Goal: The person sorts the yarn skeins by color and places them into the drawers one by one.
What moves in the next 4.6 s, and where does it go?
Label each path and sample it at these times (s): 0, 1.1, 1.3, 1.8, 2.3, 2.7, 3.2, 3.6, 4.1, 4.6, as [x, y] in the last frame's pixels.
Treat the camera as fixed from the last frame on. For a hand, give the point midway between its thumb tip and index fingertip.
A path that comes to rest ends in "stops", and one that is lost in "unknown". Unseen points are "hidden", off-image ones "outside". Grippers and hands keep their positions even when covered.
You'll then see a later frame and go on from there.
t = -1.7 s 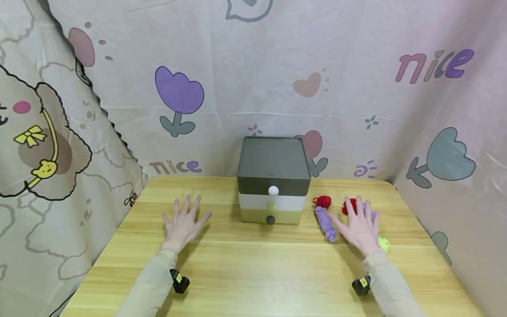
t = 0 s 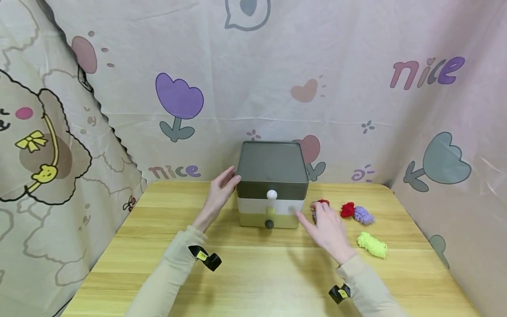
dark gray drawer with white knob: [272, 190] [272, 190] [273, 191] [273, 191] [274, 191] [273, 194] [273, 197] [274, 201] [274, 206] [274, 209]
right hand: [300, 212] [269, 201] [269, 200] [268, 199] [268, 200] [268, 202] [268, 208] [268, 216] [269, 225] [269, 230]

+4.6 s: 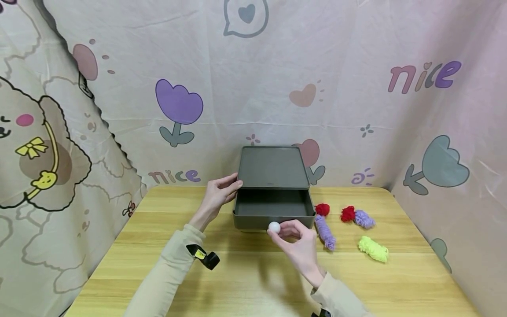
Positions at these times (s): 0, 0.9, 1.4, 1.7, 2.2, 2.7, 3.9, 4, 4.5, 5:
right hand: [269, 234] [268, 237] [276, 239] [297, 237] [326, 225] [324, 226] [321, 234] [321, 234] [322, 233] [324, 228]

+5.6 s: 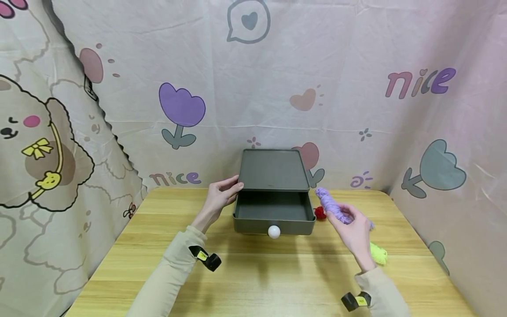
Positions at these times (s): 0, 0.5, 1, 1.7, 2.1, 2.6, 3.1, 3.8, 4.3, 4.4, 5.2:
long purple yarn skein: [332, 207] [319, 193] [291, 195] [268, 201] [263, 211] [271, 216] stops
right hand: [329, 211] [318, 199] [289, 200] [268, 206] [263, 206] [265, 205] [271, 205] [293, 197] [332, 185] [341, 183] [369, 207]

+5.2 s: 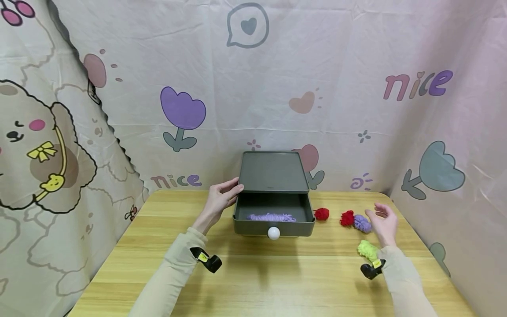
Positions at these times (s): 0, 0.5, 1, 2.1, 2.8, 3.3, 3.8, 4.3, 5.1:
short purple yarn skein: [363, 224] [363, 224] [363, 224] [362, 223] [363, 224] [364, 222] [360, 211] [352, 202] [336, 191]
right hand: [368, 209] [368, 218] [364, 221] [362, 225] [364, 225] [365, 222] [360, 210] [352, 202] [337, 192]

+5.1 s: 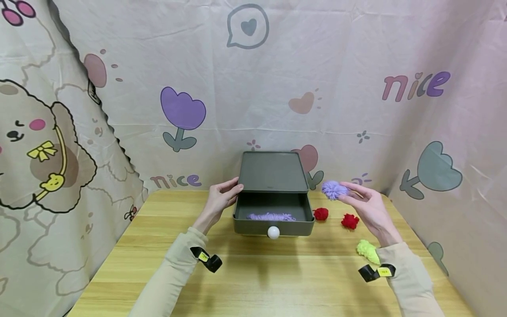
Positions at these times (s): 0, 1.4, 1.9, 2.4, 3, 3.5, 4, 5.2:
short purple yarn skein: [335, 190] [305, 197] [298, 202] [295, 205] stops
right hand: [336, 191] [311, 199] [302, 203] [297, 205] [299, 202] [304, 201] [308, 204] [293, 231]

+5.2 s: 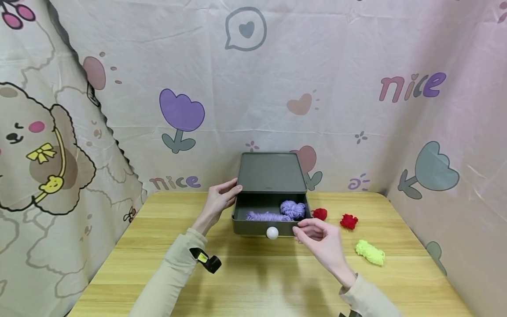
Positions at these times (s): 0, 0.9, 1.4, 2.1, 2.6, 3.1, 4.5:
dark gray drawer with white knob: [273, 217] [273, 217] [272, 217] [273, 217] [273, 215] [273, 210] [272, 203]
right hand: [292, 231] [273, 239] [268, 240] [268, 238] [268, 235] [267, 228] [268, 213]

